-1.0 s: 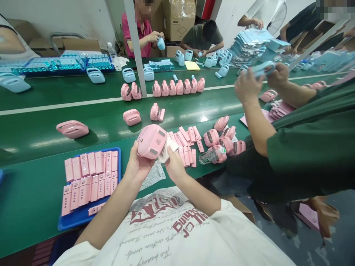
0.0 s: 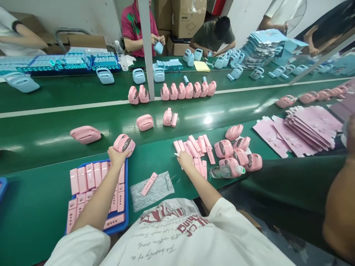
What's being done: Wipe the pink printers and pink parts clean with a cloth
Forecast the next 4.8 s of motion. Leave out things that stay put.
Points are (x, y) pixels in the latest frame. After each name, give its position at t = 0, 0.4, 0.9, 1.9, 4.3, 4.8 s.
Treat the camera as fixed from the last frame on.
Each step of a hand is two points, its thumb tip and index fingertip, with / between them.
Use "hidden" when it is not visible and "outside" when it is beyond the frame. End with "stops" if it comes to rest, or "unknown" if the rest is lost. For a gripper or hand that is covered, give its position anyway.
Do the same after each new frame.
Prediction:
pink printer with handle: (122, 135) (103, 104) (169, 147) stops
pink printer with handle: (145, 122) (145, 122) (146, 120) (134, 166) stops
pink printer with handle: (85, 134) (85, 134) (85, 134) (101, 132) (173, 177) (172, 178)
white cloth: (177, 155) (179, 160) (178, 162) (162, 153) (183, 186) (189, 159)
right hand: (179, 157)/(181, 156) (179, 158)/(181, 157) (178, 157)/(180, 156) (162, 150)/(161, 151) (191, 203)/(175, 182) (185, 193)/(171, 179)

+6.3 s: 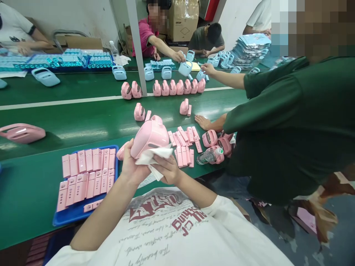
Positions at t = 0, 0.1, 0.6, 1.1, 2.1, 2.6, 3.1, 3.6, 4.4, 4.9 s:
pink printer with handle: (121, 152) (121, 152) (121, 152) (121, 152) (121, 152) (121, 152) (121, 152) (124, 152) (143, 147) (139, 145)
pink printer with handle: (150, 138) (150, 141) (159, 149) (157, 154) (106, 129) (93, 111) (91, 109) (122, 115) stops
white cloth: (154, 157) (167, 157) (176, 138) (155, 138) (176, 148) (181, 151) (137, 136) (156, 145) (160, 145) (162, 135)
flat pink rectangular part: hidden hidden hidden hidden hidden hidden (116, 112) (136, 121) stops
left hand: (135, 140)/(150, 138) (137, 141)/(152, 139) (140, 145)/(153, 142) (161, 166)/(135, 129) (118, 146)/(105, 135) (107, 127)/(96, 122) (106, 130)/(98, 126) (122, 153)/(123, 152) (134, 151)/(129, 142) (151, 161)/(135, 140)
right hand: (149, 178)/(142, 167) (154, 177)/(152, 157) (177, 136)/(156, 137) (167, 135)/(159, 143) (182, 143)/(185, 146) (175, 143)/(179, 145) (133, 129)/(136, 130) (157, 140)/(155, 140) (154, 146)/(148, 144) (162, 152)/(153, 139)

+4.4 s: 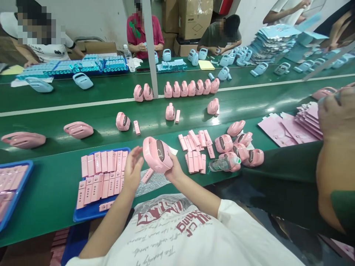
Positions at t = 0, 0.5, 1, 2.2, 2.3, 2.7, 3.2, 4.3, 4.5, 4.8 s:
pink printer with handle: (157, 154) (154, 156) (151, 153) (154, 160) (154, 159) (155, 159) (152, 155) (164, 143) stops
white cloth: (172, 151) (177, 143) (169, 157) (183, 148) (179, 150) (160, 144) (165, 158) (169, 141) (170, 139) (158, 139)
flat pink rectangular part: (147, 176) hidden hidden hidden hidden hidden hidden (150, 164) (152, 158) (153, 155)
left hand: (147, 158)/(142, 147) (165, 169)/(149, 148) (164, 172)/(149, 143) (162, 178)/(147, 153) (161, 174)/(147, 151) (148, 148)/(153, 143) (150, 150)/(160, 152) (152, 170)/(151, 169) (154, 159)/(152, 159) (148, 145)/(159, 150)
right hand: (167, 152)/(161, 149) (177, 161)/(167, 147) (167, 170)/(157, 156) (163, 180)/(165, 142) (162, 171)/(164, 139) (163, 160)/(154, 151) (153, 179)/(149, 170) (164, 139)/(164, 140) (168, 138)/(166, 139) (159, 152)/(154, 143)

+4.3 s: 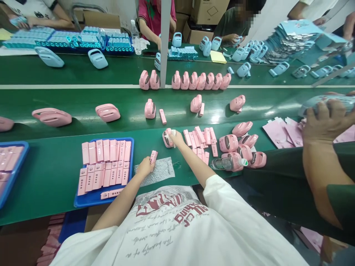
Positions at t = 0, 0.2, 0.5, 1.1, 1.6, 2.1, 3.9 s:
pink printer with handle: (108, 112) (108, 112) (108, 112) (108, 112) (108, 112) (108, 112) (142, 130)
white cloth: (174, 135) (176, 134) (166, 133) (186, 133) (180, 139) (167, 132) (167, 129)
flat pink rectangular part: (153, 157) (156, 151) (161, 151) (155, 147) (158, 151) (157, 159) hidden
left hand: (154, 163)/(153, 161) (157, 152)/(155, 152) (155, 138)/(165, 144) (158, 146)/(161, 151) (158, 146)/(170, 147) (162, 146)/(171, 160) (138, 116)/(135, 117)
right hand: (169, 133)/(169, 134) (174, 132)/(171, 133) (166, 147)/(161, 137) (195, 135)/(181, 128) (194, 136)/(181, 130) (176, 148)/(158, 141) (172, 127)/(162, 126)

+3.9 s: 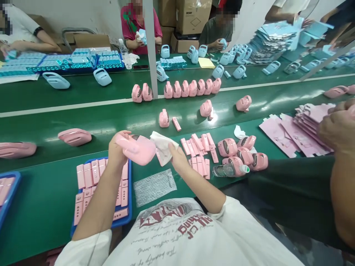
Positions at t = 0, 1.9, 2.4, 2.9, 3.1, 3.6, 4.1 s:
pink printer with handle: (136, 149) hidden hidden hidden hidden (166, 181) (166, 181)
pink printer with cartoon print: hidden outside outside outside (326, 131) outside outside
white cloth: (163, 145) (219, 177) (223, 183) (231, 196) (230, 197) (234, 195) (328, 213)
right hand: (167, 143)/(158, 142) (224, 166)/(218, 174) (231, 175)/(222, 180) (240, 190)/(228, 194) (239, 191)/(228, 194) (242, 191)/(232, 192) (335, 241)/(299, 175)

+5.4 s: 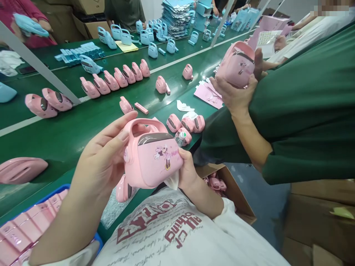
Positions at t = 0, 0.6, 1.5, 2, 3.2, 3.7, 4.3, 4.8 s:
pink printer with handle: (22, 170) (22, 170) (22, 170) (22, 170) (22, 170) (22, 170) (22, 170) (51, 152)
pink printer with cartoon print: (153, 155) (153, 164) (156, 158) (166, 129) hidden (176, 124) (184, 129) (184, 129)
white cloth: (173, 180) (174, 183) (179, 160) hidden (188, 136) (184, 146) (176, 151) (149, 168)
left hand: (131, 132)/(136, 115) (129, 145)/(130, 120) (134, 139)/(141, 139) (154, 118)/(159, 113) unknown
right hand: (176, 148)/(158, 146) (176, 151)/(157, 149) (163, 170)/(162, 134) unknown

